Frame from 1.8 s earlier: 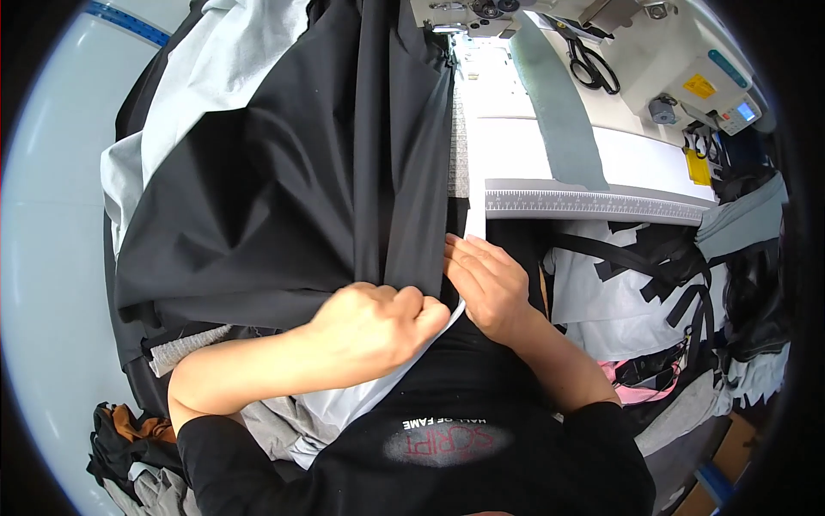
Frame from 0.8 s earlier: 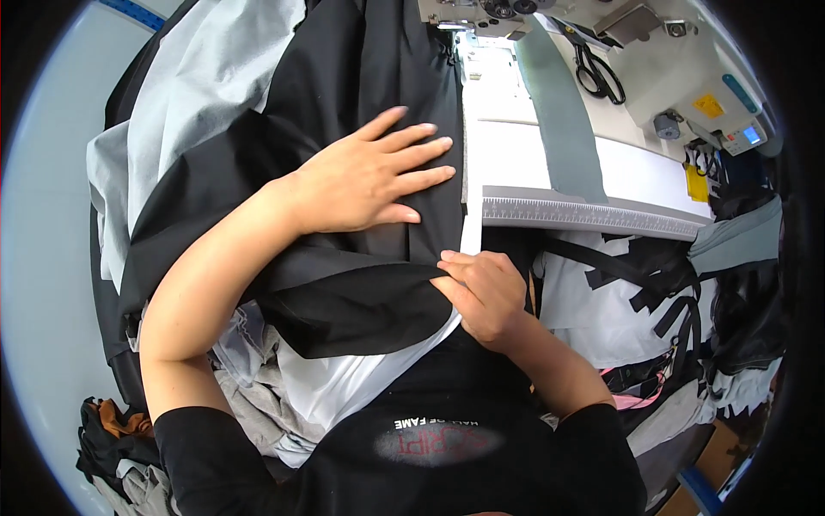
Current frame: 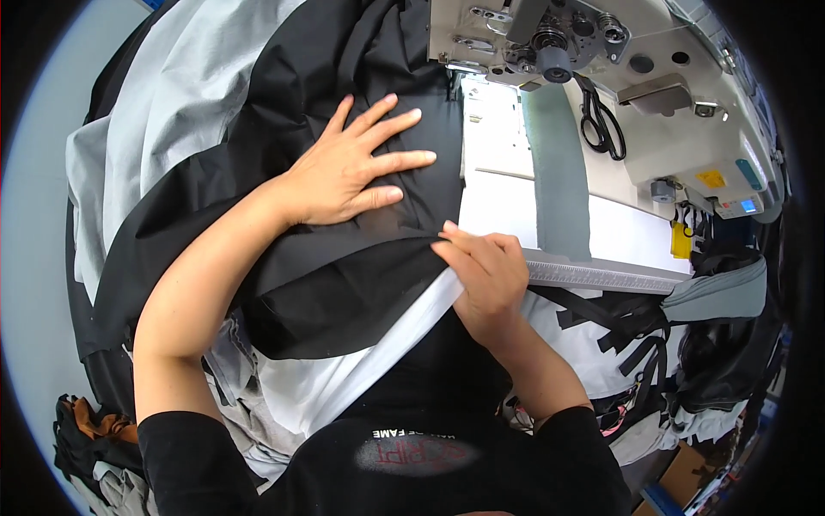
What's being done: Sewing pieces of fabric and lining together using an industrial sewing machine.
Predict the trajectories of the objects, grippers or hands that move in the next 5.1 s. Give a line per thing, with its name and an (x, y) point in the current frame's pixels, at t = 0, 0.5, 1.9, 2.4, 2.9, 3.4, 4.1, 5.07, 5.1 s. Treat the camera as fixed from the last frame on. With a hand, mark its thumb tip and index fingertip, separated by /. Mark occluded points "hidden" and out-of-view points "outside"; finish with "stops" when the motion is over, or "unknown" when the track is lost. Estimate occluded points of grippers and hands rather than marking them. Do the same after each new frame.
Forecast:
black and gray fabric cover: (303, 168) (298, 151) (239, 168) (226, 161) (230, 203) (231, 219) (177, 311) (200, 401) (195, 411)
white satin lining: (355, 368) (344, 345) (338, 323) (331, 325) (335, 392) stops
left hand: (397, 192)/(428, 160) (405, 98)/(423, 71) (254, 251)/(235, 222) (214, 271)/(202, 252) (320, 443)/(306, 425) (81, 187)/(60, 178) (47, 206)/(49, 181) (75, 239)/(68, 203) (63, 234)/(53, 200)
right hand: (459, 258)/(445, 244) (462, 169)/(437, 153) (368, 384)/(358, 369) (330, 288)/(302, 262) (262, 260)/(256, 214) (366, 326)/(356, 295) (287, 424)/(249, 394) outside outside

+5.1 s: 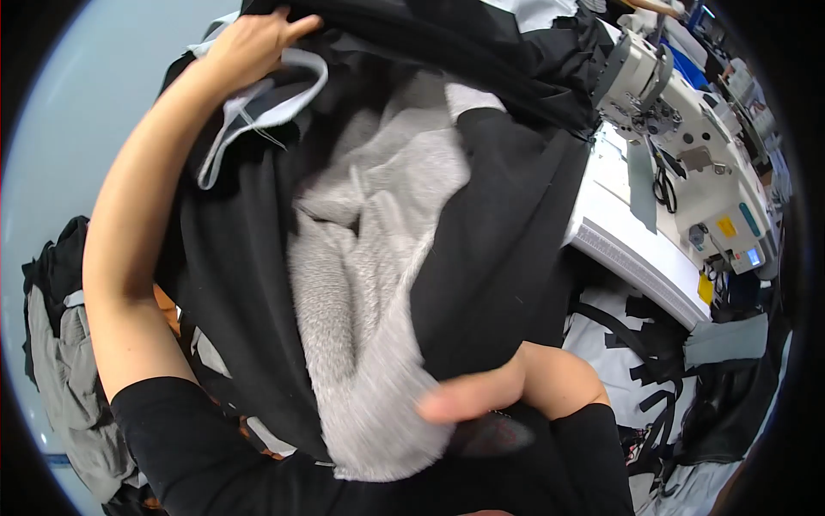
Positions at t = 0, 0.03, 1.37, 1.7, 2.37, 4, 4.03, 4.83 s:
black and gray fabric cover: (387, 213) (381, 215) (309, 189) (318, 185) (407, 222) (488, 164) (499, 156) (507, 151)
left hand: (287, 65)/(307, 38) (290, 51)/(306, 23) (296, 316)/(294, 299) (312, 323)/(300, 297) (297, 441)/(308, 448) (546, 287)/(555, 212) (550, 267)/(569, 208) (538, 255)/(568, 226)
right hand: (376, 359)/(382, 367) (372, 353)/(379, 366) (339, 258)/(308, 263) (341, 255)/(308, 261) (362, 280)/(353, 264) (545, 258)/(551, 242) (549, 265)/(556, 247) (464, 250)/(481, 224)

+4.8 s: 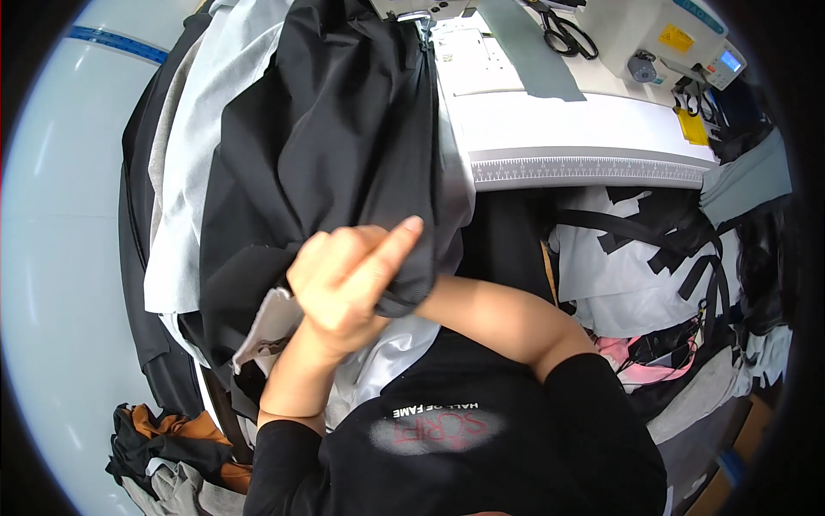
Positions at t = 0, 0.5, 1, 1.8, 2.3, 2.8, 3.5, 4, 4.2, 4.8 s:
black and gray fabric cover: (316, 161) (317, 172) (323, 194) (331, 195) (319, 169) (330, 164) (340, 160) (344, 153) (348, 155) (310, 185)
white satin lining: (400, 348) (400, 345) (417, 349) (412, 348) (405, 338) (413, 308) (415, 240) (409, 198) (418, 200) (402, 245)
left hand: (406, 269)/(412, 219) (395, 283)/(413, 241) (408, 288)/(426, 247) (429, 286)/(440, 264) (413, 197)/(430, 143) (403, 166)/(422, 124) (394, 77)/(408, 53) (390, 35)/(392, 23) (383, 20)/(386, 6) (276, 145)/(257, 127)
right hand: (365, 270)/(361, 238) (387, 250)/(382, 228) (457, 257)/(438, 243) (458, 271)/(447, 257) (467, 268)/(450, 262) (475, 237)/(451, 222) (452, 160)/(441, 153) (457, 99)/(440, 89) (453, 94)/(435, 85) (401, 133)/(403, 123)

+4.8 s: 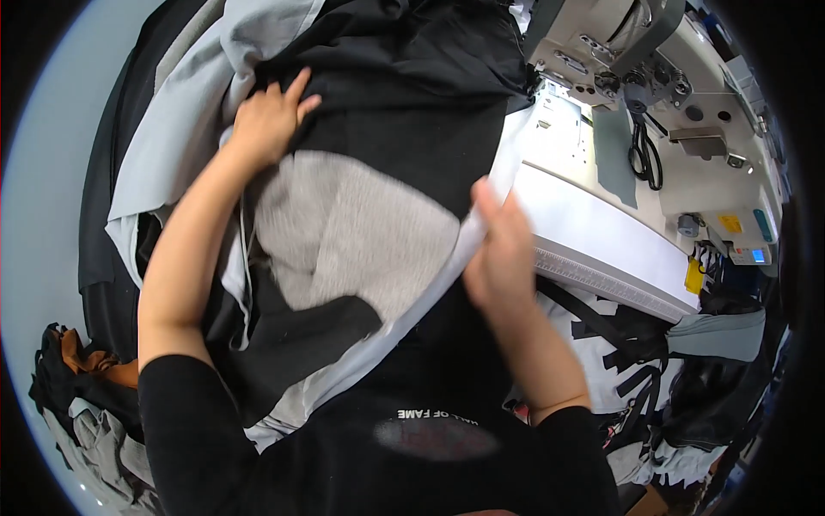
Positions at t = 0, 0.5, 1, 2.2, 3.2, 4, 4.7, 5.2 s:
black and gray fabric cover: (329, 161) (326, 89) (313, 117) (340, 125) stops
white satin lining: (432, 294) (385, 250) (394, 285) (425, 299) (399, 336) (396, 342) (408, 329) (404, 327)
black scissors: (642, 146) (642, 146) (642, 146) (636, 139) (496, 382) (475, 385) (648, 174) (646, 175)
left hand: (315, 105)/(301, 75) (320, 48)/(336, 26) (363, 221)/(390, 183) (458, 386)/(479, 351) (387, 326)/(388, 320) (389, 348)/(394, 335) (382, 331)/(385, 329) (400, 338)/(391, 343)
right hand: (479, 183)/(475, 163) (420, 239)/(364, 224) (378, 345)/(374, 313) (636, 166)/(644, 157) (544, 435)/(521, 410) (502, 432)/(523, 416) (640, 189)/(651, 192) (437, 316)/(441, 312)

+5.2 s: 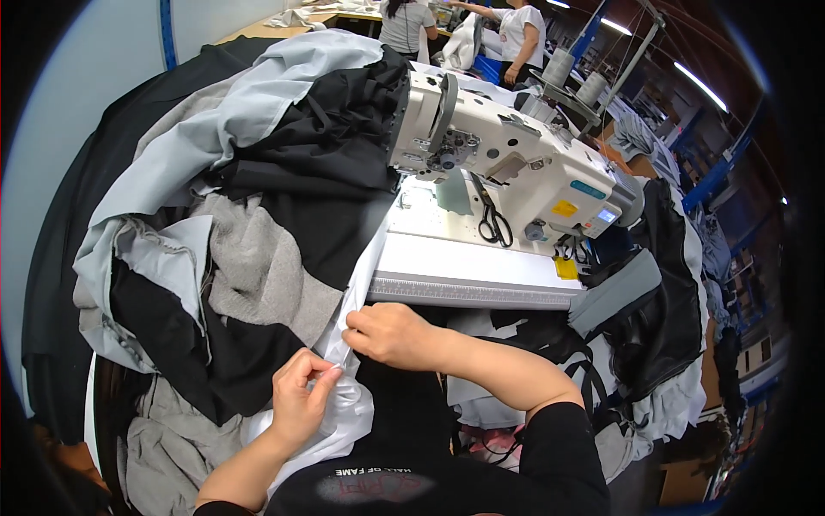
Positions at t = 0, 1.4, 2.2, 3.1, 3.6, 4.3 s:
white satin lining: (338, 361) (379, 309) (356, 330) (376, 322) (396, 316) (402, 297)
white satin lining piece: hidden (184, 453) (204, 461) (198, 467) (188, 456) (186, 455)
left hand: (337, 369)/(331, 375) (242, 374)/(244, 355) (149, 414)/(141, 429) (219, 395)/(206, 361) (276, 422)/(256, 430) (262, 435)/(259, 452)
right hand: (361, 347)/(362, 339) (308, 394)/(299, 369) (397, 299)/(384, 298) (375, 315)/(356, 293) (334, 410)/(342, 397) (303, 442)/(283, 435)

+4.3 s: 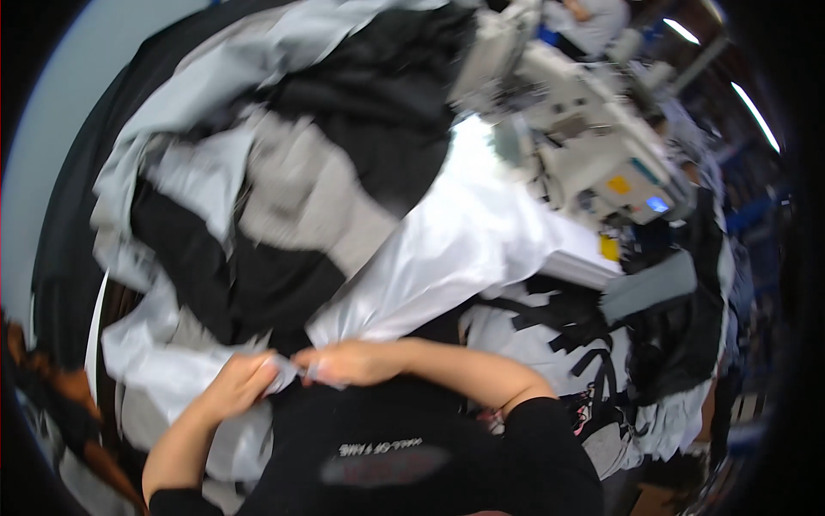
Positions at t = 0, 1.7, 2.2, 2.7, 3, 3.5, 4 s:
black and gray fabric cover: (290, 168) (303, 157) (294, 142) (318, 116) (316, 154) (309, 182) (308, 175)
white satin lining: (451, 239) (455, 231) (418, 244) (306, 304) (448, 223) (427, 249) (447, 239)
white satin lining piece: (187, 381) (215, 372) stops
left hand: (275, 366)/(267, 385) (331, 323)/(345, 288) (298, 235)/(298, 227) (377, 203)/(403, 184) (344, 295)/(364, 276) (347, 296)/(365, 275) (330, 296)/(349, 269)
right hand: (317, 379)/(296, 369) (363, 317)/(351, 301) (410, 249)/(398, 211) (291, 204)/(289, 187) (340, 324)/(334, 312) (409, 298)/(395, 266) (462, 267)/(458, 259)

